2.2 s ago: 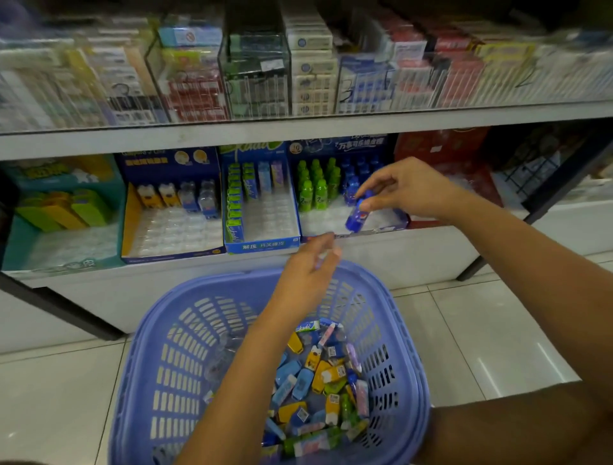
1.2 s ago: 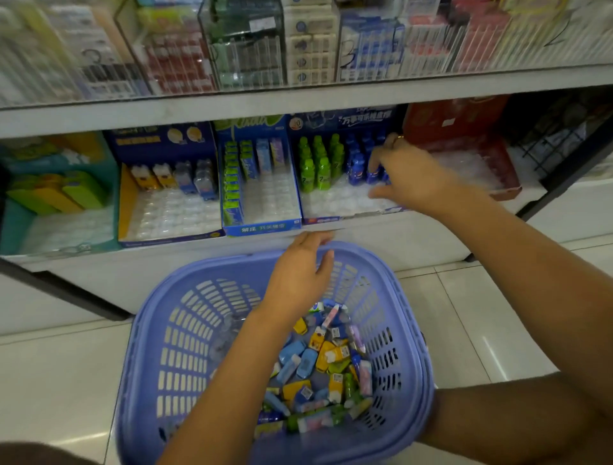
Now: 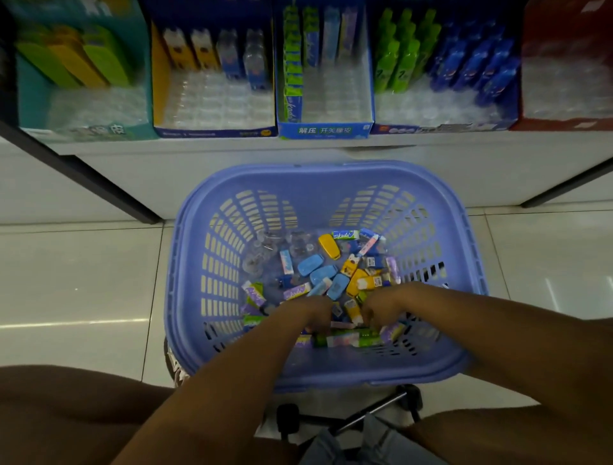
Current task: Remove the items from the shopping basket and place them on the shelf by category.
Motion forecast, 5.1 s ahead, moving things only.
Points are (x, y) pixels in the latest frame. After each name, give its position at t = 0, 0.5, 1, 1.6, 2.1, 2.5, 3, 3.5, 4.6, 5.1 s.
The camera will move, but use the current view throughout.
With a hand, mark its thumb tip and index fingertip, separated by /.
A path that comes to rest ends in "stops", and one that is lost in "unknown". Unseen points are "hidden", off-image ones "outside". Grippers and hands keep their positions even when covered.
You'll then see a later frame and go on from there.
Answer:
green bottle-shaped eraser: hidden hidden (398, 246) (431, 151) (433, 116) (434, 60) stops
green bottle-shaped eraser: hidden hidden (371, 256) (425, 197) (433, 164) (405, 148) (406, 133) (389, 117) (388, 82) (388, 82)
green bottle-shaped eraser: hidden hidden (345, 232) (376, 180) (384, 158) (360, 156) (356, 149) (346, 155) (360, 146) (378, 120)
left hand: (327, 329)/(321, 325) (331, 329)/(320, 331) (372, 244)/(373, 251) (426, 170)/(428, 179) (422, 146)/(429, 141) (399, 147)/(404, 140) (401, 132)/(402, 124) (380, 124)/(395, 124) (344, 112)/(381, 124) (363, 107)/(394, 122)
right hand: (373, 325)/(373, 324) (362, 336)/(370, 328) (381, 257)/(382, 259) (440, 168)/(429, 158) (447, 104)/(436, 95) (438, 53)/(435, 31) (431, 62)/(425, 43) (407, 104)/(403, 92) (397, 78)/(409, 55) (392, 103)/(390, 87)

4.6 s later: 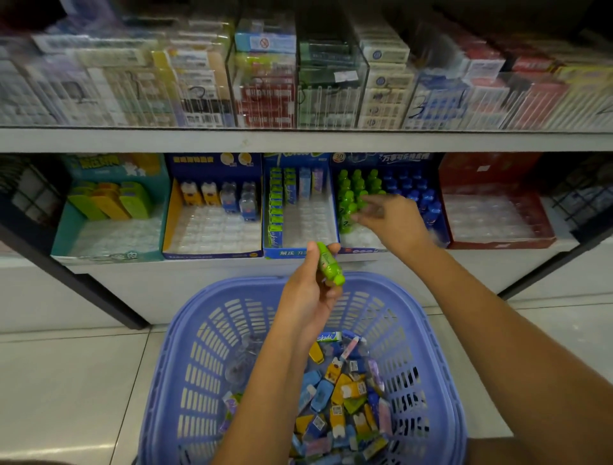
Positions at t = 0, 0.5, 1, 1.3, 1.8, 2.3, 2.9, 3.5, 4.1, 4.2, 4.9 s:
green bottle-shaped eraser: (329, 265) (340, 249) (367, 237) (381, 215) (366, 214) stops
yellow and white carton-shaped eraser: hidden hidden hidden hidden hidden hidden (338, 417) (335, 397) (332, 375) (333, 359) (268, 248)
yellow and white carton-shaped eraser: hidden hidden hidden hidden hidden hidden hidden hidden (345, 359) (348, 345) hidden
flat yellow case: hidden hidden hidden hidden hidden hidden hidden hidden (315, 407) (316, 376) (242, 281)
left hand: (313, 243)/(342, 251) (327, 242)/(351, 251) (360, 255)/(353, 231) (376, 260)/(364, 223) (373, 276)/(363, 232) (375, 275)/(365, 238) (296, 414)/(293, 415) (297, 427)/(300, 410) (311, 403)/(304, 408) (314, 389)/(315, 393) (257, 289)/(257, 281)
right hand: (353, 216)/(361, 200) (344, 244)/(341, 234) (380, 224)/(373, 224) (386, 212)/(388, 196) (369, 216)/(361, 197) (368, 222)/(361, 199) (337, 426)/(345, 365) (334, 401)/(332, 388) (329, 369)/(333, 369) (330, 353)/(336, 354) (255, 252)/(272, 273)

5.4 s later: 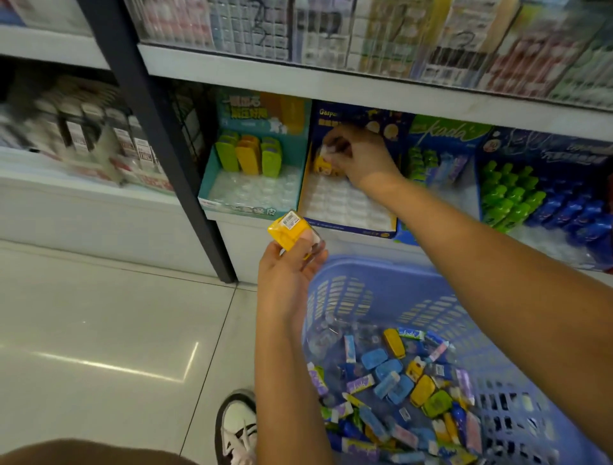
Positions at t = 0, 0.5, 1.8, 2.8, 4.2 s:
flat yellow case: (292, 233) (307, 234) (316, 239) (310, 232) (247, 162)
left hand: (309, 233)/(309, 231) (321, 235)/(321, 233) (314, 232)/(333, 240) (310, 228)/(324, 231) (267, 216)/(245, 192)
right hand: (329, 155)/(326, 144) (324, 162)/(323, 155) (349, 162)/(343, 149) (345, 175)/(334, 147) (246, 155)/(242, 143)

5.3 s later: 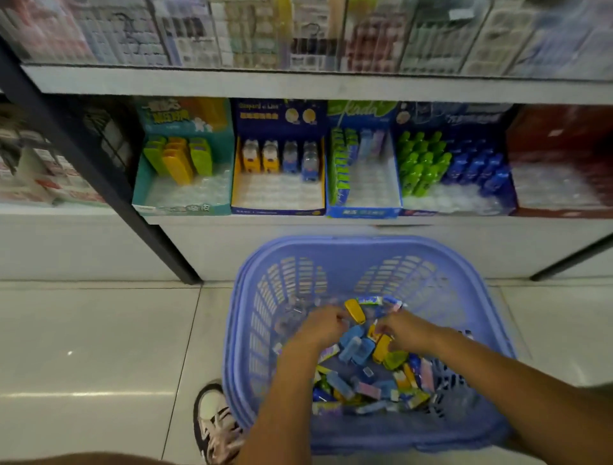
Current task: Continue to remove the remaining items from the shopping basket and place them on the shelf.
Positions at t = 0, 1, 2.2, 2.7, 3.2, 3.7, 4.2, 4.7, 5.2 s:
flat yellow case: (382, 348) hidden (310, 243) (247, 226) (233, 225) (230, 220) (224, 218) (189, 170) (172, 176)
flat yellow case: (354, 311) hidden (285, 226) (215, 225) (201, 227) (199, 222) (194, 217) (159, 226) (165, 229)
yellow and white carton-shaped eraser: (374, 330) hidden (343, 232) (264, 159) (252, 165) stops
left hand: (343, 320)/(344, 329) (349, 311)/(351, 300) (301, 214)/(304, 232) (221, 207)/(241, 221) (201, 214)/(219, 219) (199, 213)/(212, 215) (192, 207)/(202, 206) (160, 222)/(165, 216) (167, 227)/(167, 219)
right hand: (392, 343)/(377, 337) (381, 329)/(373, 318) (340, 219)/(323, 214) (260, 169)/(259, 153) (250, 158)/(243, 152) (249, 157)/(247, 147) (212, 221)/(206, 199) (182, 173)/(179, 159) (171, 174)/(165, 158)

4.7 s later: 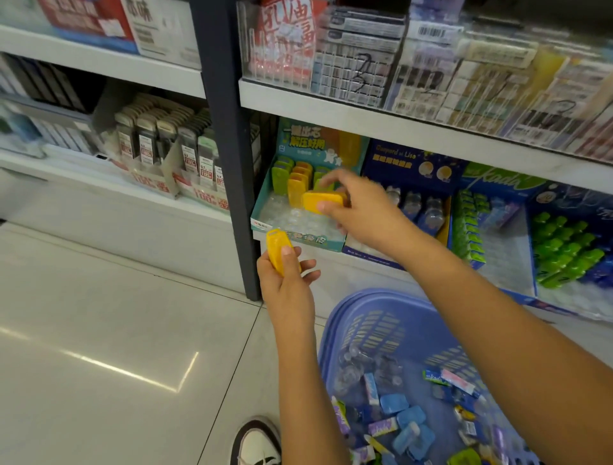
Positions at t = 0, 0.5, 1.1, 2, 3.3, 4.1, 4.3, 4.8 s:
flat yellow case: (323, 201) (294, 199) stops
flat yellow case: (279, 249) (281, 253) (282, 247) (290, 205) stops
flat green case: (464, 458) (464, 458) (464, 458) (464, 458) (464, 458) outside (468, 450) (483, 333)
left hand: (282, 246)/(286, 240) (283, 251)/(287, 243) (279, 241)/(288, 235) (304, 246)/(275, 213) (430, 390)/(425, 391) outside/(393, 464) outside/(401, 440) (438, 316)/(445, 331)
right hand: (316, 203)/(317, 189) (295, 198)/(292, 181) (298, 210)/(299, 175) (293, 198)/(289, 187) (474, 457)/(461, 436) outside outside (481, 307)/(448, 309)

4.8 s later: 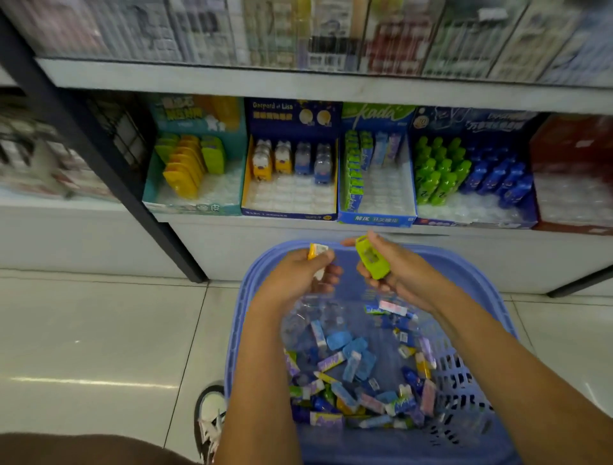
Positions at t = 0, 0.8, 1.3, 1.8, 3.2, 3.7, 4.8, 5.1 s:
flat green case: (372, 257) (146, 142) (162, 161) (159, 165) (161, 159) stops
yellow and white carton-shaped eraser: (317, 259) (171, 232) (164, 234) (171, 230) (282, 167) stops
bunch of gum-pack-shaped erasers: (389, 309) (389, 309) (389, 309) (389, 309) (389, 309) (389, 309) (373, 307) (378, 301)
left hand: (332, 252)/(338, 262) (170, 214)/(186, 213) (163, 218)/(180, 215) (151, 218)/(172, 209) (309, 221)/(293, 197) (337, 268)/(335, 278) (351, 352)/(336, 333) (340, 343)/(333, 342)
right hand: (365, 235)/(341, 244) (147, 141)/(142, 121) (165, 151)/(168, 140) (148, 156)/(166, 138) (288, 156)/(290, 153) (374, 304)/(377, 286) (378, 320)/(381, 309) (378, 310)/(376, 305)

